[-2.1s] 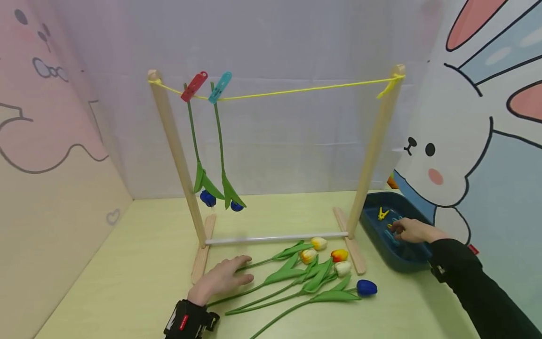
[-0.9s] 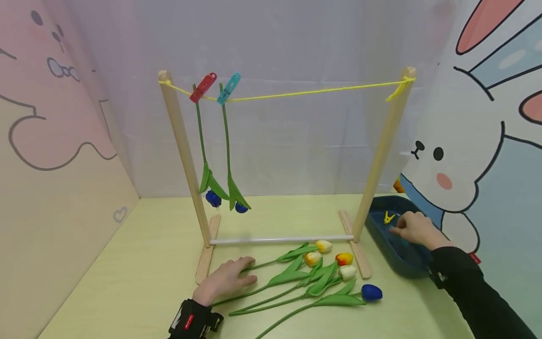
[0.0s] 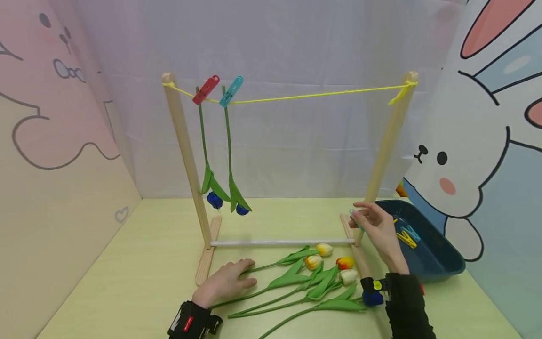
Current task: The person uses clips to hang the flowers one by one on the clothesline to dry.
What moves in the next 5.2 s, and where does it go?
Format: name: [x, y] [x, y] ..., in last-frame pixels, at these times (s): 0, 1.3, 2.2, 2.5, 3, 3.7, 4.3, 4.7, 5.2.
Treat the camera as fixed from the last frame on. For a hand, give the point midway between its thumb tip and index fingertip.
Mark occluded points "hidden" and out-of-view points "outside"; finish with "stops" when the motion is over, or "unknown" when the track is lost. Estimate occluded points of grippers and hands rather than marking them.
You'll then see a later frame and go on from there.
yellow-white tulip: [276, 264] [276, 264] [276, 266] [277, 261] [274, 258] [270, 235] [268, 230] stops
light blue clothespin: [354, 216] [369, 216] [363, 218] [364, 218] [364, 218] [366, 218] stops
left hand: [255, 273] [253, 279] [251, 280] [250, 273] [248, 268] [247, 249] [244, 243] [244, 243] [242, 239]
right hand: [352, 211] [365, 207] [359, 212] [359, 212] [360, 212] stops

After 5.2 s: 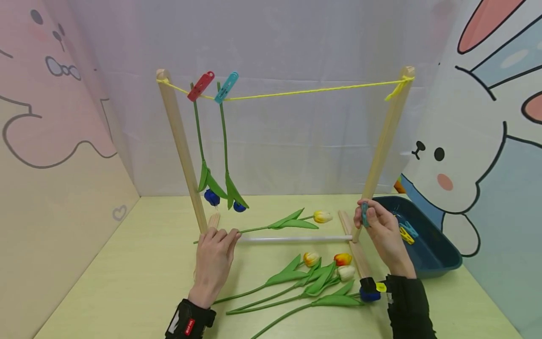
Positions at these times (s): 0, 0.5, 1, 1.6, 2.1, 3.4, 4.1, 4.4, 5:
yellow-white tulip: [264, 228] [265, 233] [259, 225] [250, 224] [239, 228] [241, 211] [246, 199] [249, 191] [251, 177]
light blue clothespin: [365, 214] [366, 214] [368, 213] [369, 213] [367, 213] [352, 208] [340, 191] [332, 180] [319, 155]
left hand: [240, 236] [237, 233] [232, 229] [225, 224] [210, 229] [232, 204] [240, 186] [245, 178] [248, 163]

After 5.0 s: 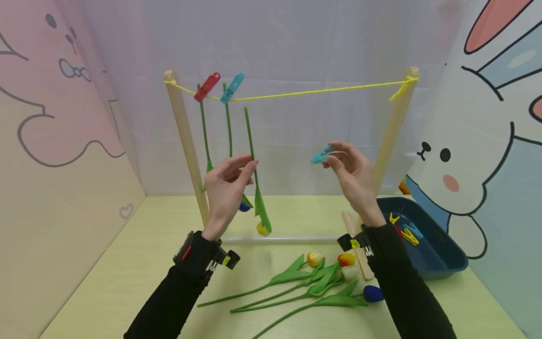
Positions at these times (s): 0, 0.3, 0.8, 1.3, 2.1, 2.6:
yellow-white tulip: [256, 176] [258, 172] [258, 166] [258, 161] stops
light blue clothespin: [323, 155] [316, 145] [302, 121] [286, 102] [269, 86] [261, 90]
left hand: [253, 163] [255, 157] [256, 148] [256, 142] stops
right hand: [328, 152] [320, 142] [307, 117] [292, 95] [274, 73] [267, 75]

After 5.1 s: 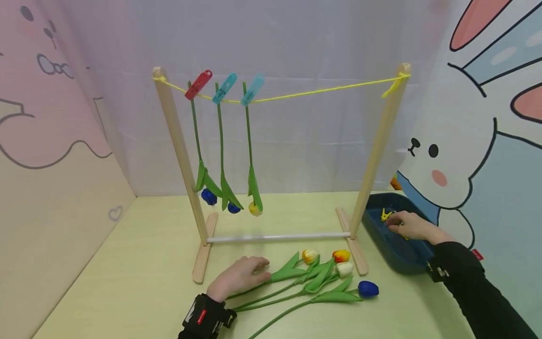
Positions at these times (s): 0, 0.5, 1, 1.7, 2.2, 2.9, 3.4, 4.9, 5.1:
yellow-orange tulip: [265, 282] [265, 282] [265, 282] [265, 282] [265, 282] [265, 282] [263, 283] [257, 260] [257, 247]
left hand: [270, 271] [270, 271] [270, 271] [269, 271] [270, 271] [266, 283] [262, 289] [258, 260] [259, 251]

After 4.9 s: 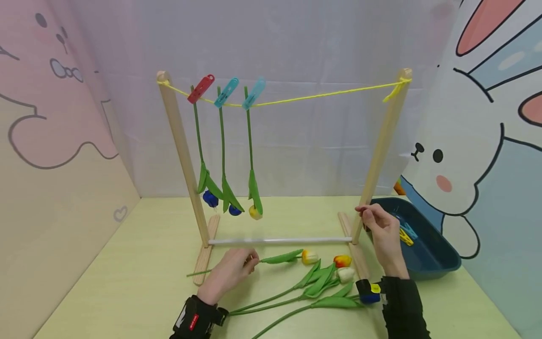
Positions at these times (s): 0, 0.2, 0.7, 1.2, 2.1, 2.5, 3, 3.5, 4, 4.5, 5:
yellow-orange tulip: [257, 262] [257, 249] [254, 236] [253, 226] [241, 223] [239, 222] [246, 221] [259, 208] [270, 192] [273, 176] [276, 168]
dark purple clothespin: [363, 215] [365, 214] [362, 218] [362, 217] [361, 218] [361, 218] [354, 213] [349, 195] [343, 171] [333, 135] [316, 111]
left hand: [258, 263] [260, 254] [256, 240] [248, 228] [242, 224] [240, 225] [246, 223] [262, 214] [274, 197] [275, 181] [279, 172]
right hand: [359, 209] [361, 208] [362, 207] [362, 207] [361, 208] [361, 208] [358, 207] [353, 194] [347, 168] [337, 130] [320, 104]

